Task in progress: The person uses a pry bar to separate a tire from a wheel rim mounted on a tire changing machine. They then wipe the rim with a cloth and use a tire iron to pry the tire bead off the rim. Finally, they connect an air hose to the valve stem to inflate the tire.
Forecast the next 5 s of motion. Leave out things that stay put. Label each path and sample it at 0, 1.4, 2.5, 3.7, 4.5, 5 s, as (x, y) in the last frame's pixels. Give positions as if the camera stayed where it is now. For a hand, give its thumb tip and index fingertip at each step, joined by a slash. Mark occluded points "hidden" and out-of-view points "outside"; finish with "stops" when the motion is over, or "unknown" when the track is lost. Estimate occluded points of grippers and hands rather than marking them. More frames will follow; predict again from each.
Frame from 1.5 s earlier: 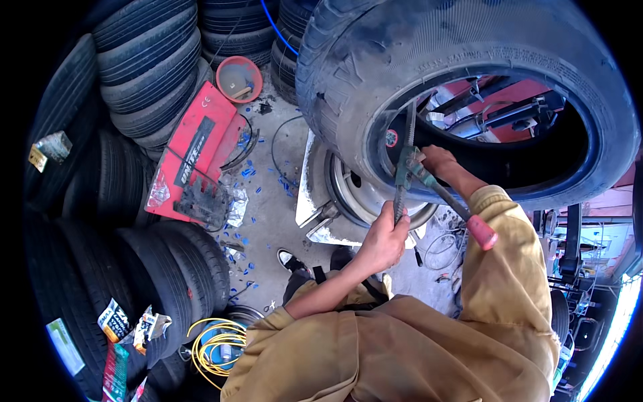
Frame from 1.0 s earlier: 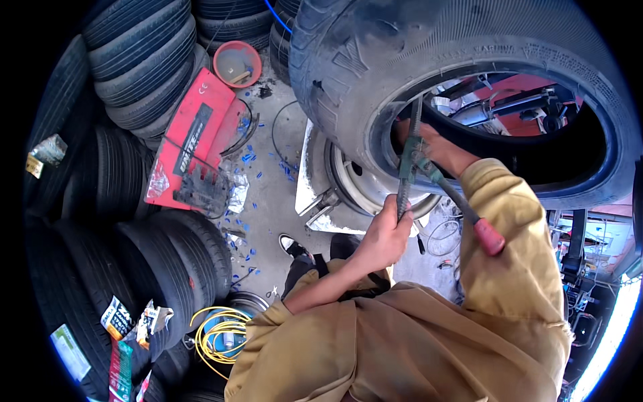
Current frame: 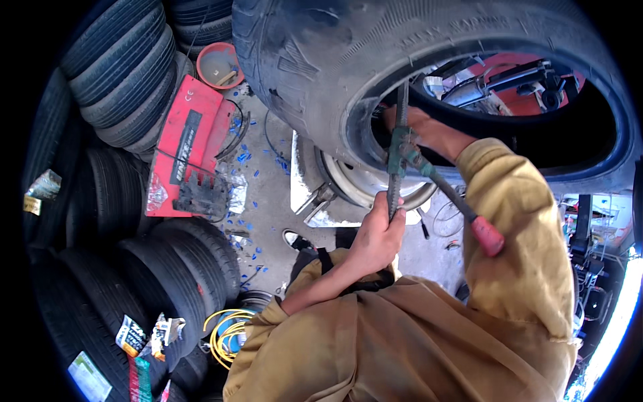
right hand: (393, 132)/(386, 125) (390, 117)/(390, 116) (389, 121)/(392, 118) (406, 129)/(407, 125) (406, 136)/(406, 135) (377, 122)/(380, 120)

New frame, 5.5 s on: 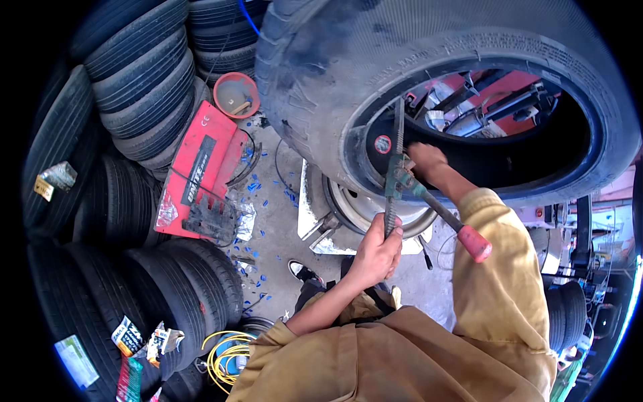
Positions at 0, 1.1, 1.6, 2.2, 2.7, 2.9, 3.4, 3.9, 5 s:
green tire spreader with red grip: (398, 178) (399, 177) (400, 177) (398, 174) (400, 178) (399, 176) (396, 176) (404, 187) (416, 160)
patch roller with wooden handle: hidden hidden hidden hidden hidden hidden (452, 158) (478, 173) (461, 73)
right hand: (408, 163)/(412, 159) (412, 160)/(418, 158) (400, 149)/(403, 152) (414, 162)/(417, 158) (416, 164)/(411, 158) (418, 161)/(418, 159) (425, 162)/(426, 157) (467, 172)/(456, 175) (448, 75)/(452, 76)

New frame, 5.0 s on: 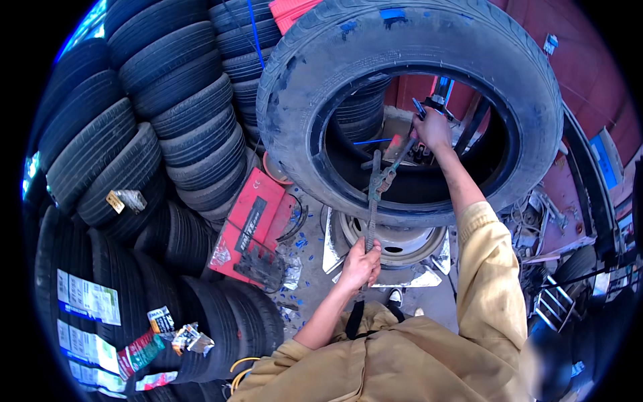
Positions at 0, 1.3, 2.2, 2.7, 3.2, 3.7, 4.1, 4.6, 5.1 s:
green tire spreader with red grip: (379, 184) (320, 316) (363, 375) (347, 375) (333, 382) (347, 386) (347, 386) (347, 386) hidden
patch roller with wooden handle: (420, 110) (359, 271) (372, 316) (332, 365) (288, 400) (288, 400) hidden hidden hidden
left hand: (380, 246)/(379, 244) (323, 368)/(324, 364) (372, 372)/(372, 375) (361, 386)/(362, 385) (349, 401)/(346, 401) (362, 367)/(358, 366) outside outside outside
right hand: (414, 115)/(423, 115) (359, 270)/(366, 268) (379, 317)/(381, 313) (336, 369)/(334, 365) (341, 392)/(339, 389) (381, 304)/(383, 300) (364, 338)/(367, 336) (398, 347)/(398, 344) outside

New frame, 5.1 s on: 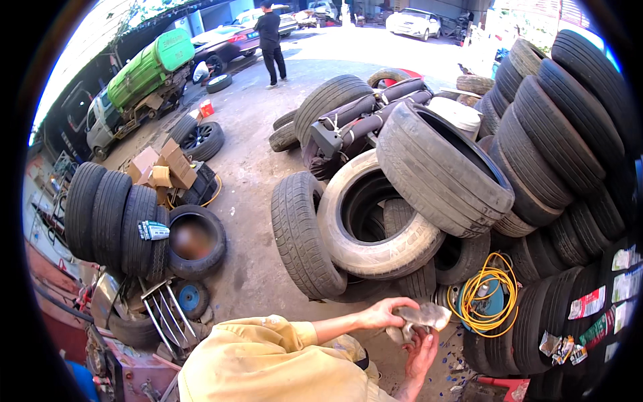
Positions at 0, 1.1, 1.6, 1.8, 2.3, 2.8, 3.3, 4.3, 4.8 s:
left hand: (401, 324)/(417, 310) outside outside outside outside outside outside outside outside
right hand: (430, 336)/(429, 325) outside outside outside outside outside outside outside outside

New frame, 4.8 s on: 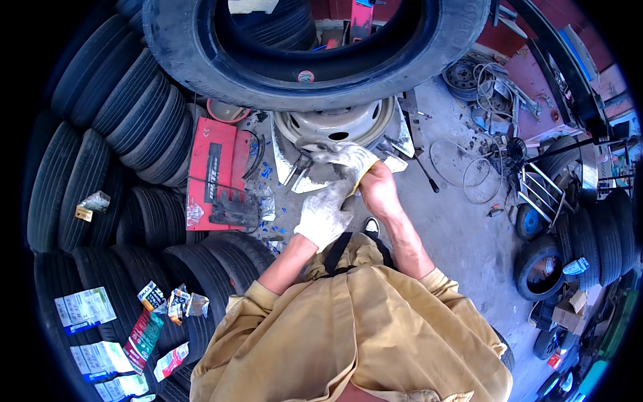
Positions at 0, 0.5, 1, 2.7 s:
left hand: (347, 201)/(350, 187) (361, 217)/(362, 210) (354, 191)/(352, 183) (406, 208)/(396, 209)
right hand: (352, 171)/(344, 154) (330, 175)/(323, 167) (353, 151)/(349, 150) (420, 159)/(406, 157)

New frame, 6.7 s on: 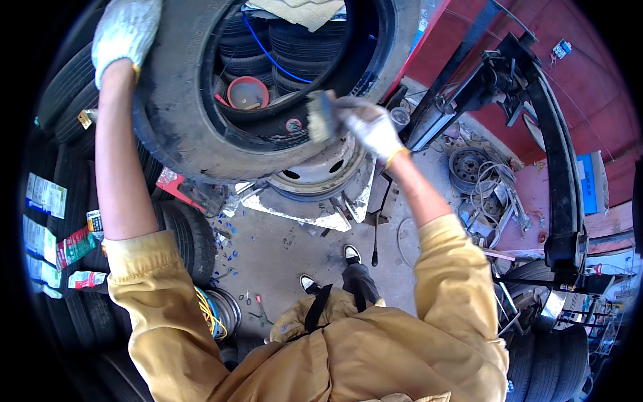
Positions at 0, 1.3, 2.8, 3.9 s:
patched black car tire: (276, 78) (291, 52) (284, 45) (274, 51)
wide lubricant brush: (327, 115) (258, 73) (398, 76) (355, 97)
left hand: outside outside (149, 10)/outside outside
right hand: (353, 113)/(348, 102) (310, 84)/(308, 72) (395, 86)/(396, 81) (351, 116)/(350, 111)

